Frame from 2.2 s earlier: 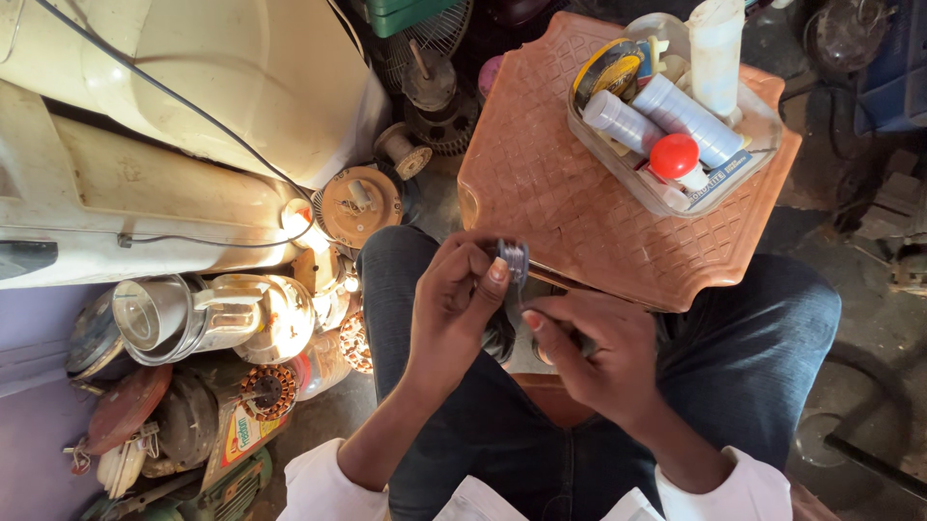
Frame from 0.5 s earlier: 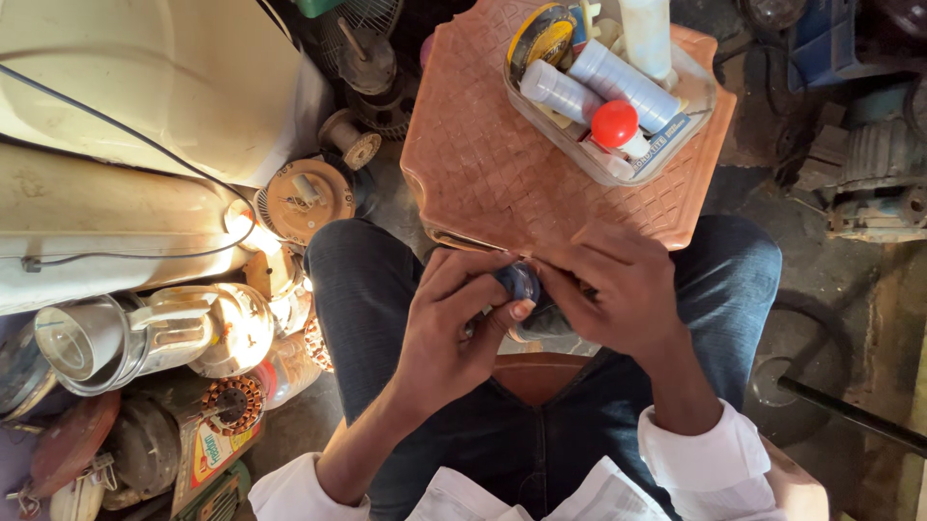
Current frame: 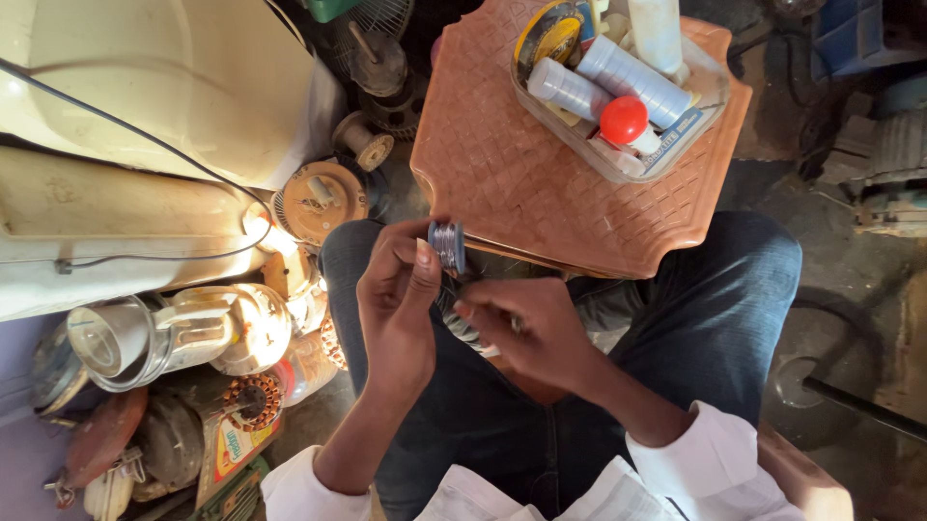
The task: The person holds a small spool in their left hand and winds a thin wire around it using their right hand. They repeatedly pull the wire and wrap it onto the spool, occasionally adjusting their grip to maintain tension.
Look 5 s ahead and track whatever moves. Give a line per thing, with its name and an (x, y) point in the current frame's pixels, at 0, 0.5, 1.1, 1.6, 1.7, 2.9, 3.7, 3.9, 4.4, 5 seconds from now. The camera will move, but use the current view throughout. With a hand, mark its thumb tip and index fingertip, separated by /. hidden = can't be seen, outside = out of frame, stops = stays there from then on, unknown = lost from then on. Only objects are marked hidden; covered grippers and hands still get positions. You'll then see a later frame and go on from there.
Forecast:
small blue spool of silver wire: (448, 246) (527, 293) (498, 260) (468, 261) (488, 275) (473, 253) (527, 308) (515, 292) (496, 270) (468, 263)
left hand: (427, 247)/(443, 269) (524, 302)/(507, 319) (499, 274)/(483, 290) (450, 265)/(453, 293) (470, 279)/(471, 306) (469, 266)/(456, 287) (522, 312)/(495, 323) (523, 299)/(493, 312) (497, 276)/(473, 289) (441, 255)/(449, 275)
right hand: (466, 310)/(461, 301) (536, 237)/(531, 247) (510, 281)/(515, 271) (478, 299)/(479, 306) (490, 276)/(478, 268) (485, 304)/(488, 293) (538, 250)/(538, 253) (542, 256)/(541, 251) (513, 305)/(515, 297) (470, 300)/(456, 301)

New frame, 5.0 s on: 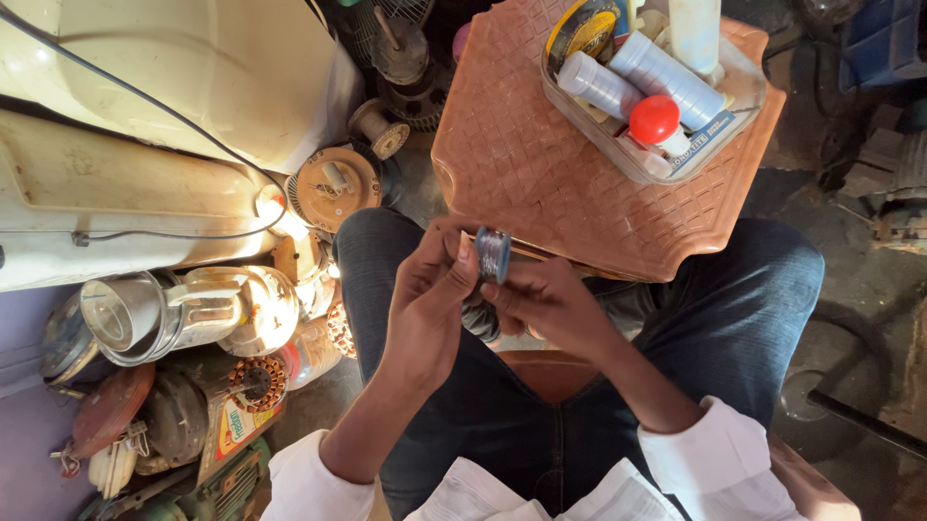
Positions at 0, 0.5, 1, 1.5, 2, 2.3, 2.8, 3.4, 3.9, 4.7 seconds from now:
small blue spool of silver wire: (492, 255) (541, 298) (506, 264) (488, 250) (524, 280) (562, 311) (535, 279) (485, 251) (540, 288) (490, 247)
left hand: (466, 245)/(472, 266) (539, 301)/(509, 320) (502, 259)/(481, 286) (473, 243)/(468, 277) (504, 276)/(488, 308) (567, 323)/(533, 329) (542, 283)/(514, 299) (466, 245)/(466, 278) (525, 291)/(507, 317) (476, 248)/(472, 274)
right hand: (488, 294)/(473, 294) (573, 220)/(569, 238) (523, 303)/(525, 296) (489, 308)/(486, 292) (510, 267)/(503, 254) (556, 227)/(555, 231) (566, 251)/(573, 245) (492, 301)/(493, 304) (554, 228)/(548, 230) (490, 325)/(495, 315)

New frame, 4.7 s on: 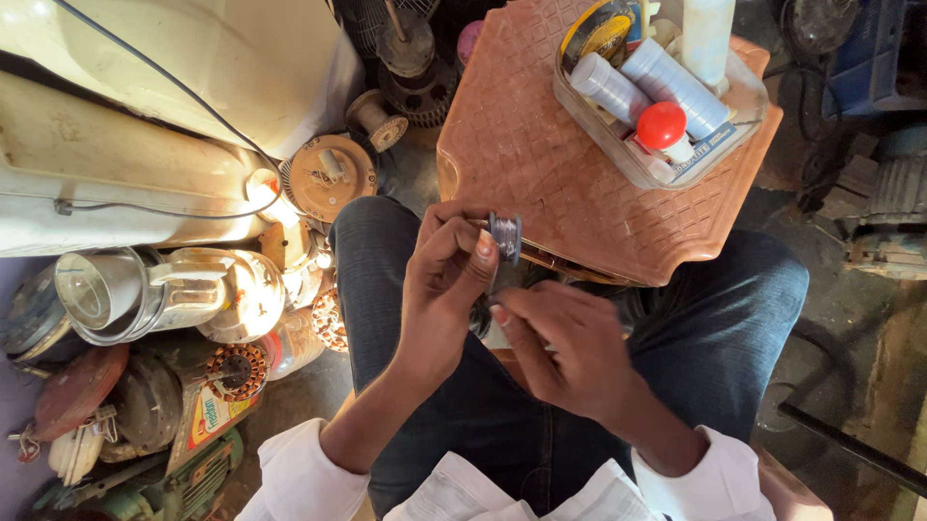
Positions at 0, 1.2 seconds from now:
left hand: (491, 239)/(484, 265) (510, 251)/(489, 262)
right hand: (498, 317)/(503, 308) (538, 287)/(534, 270)

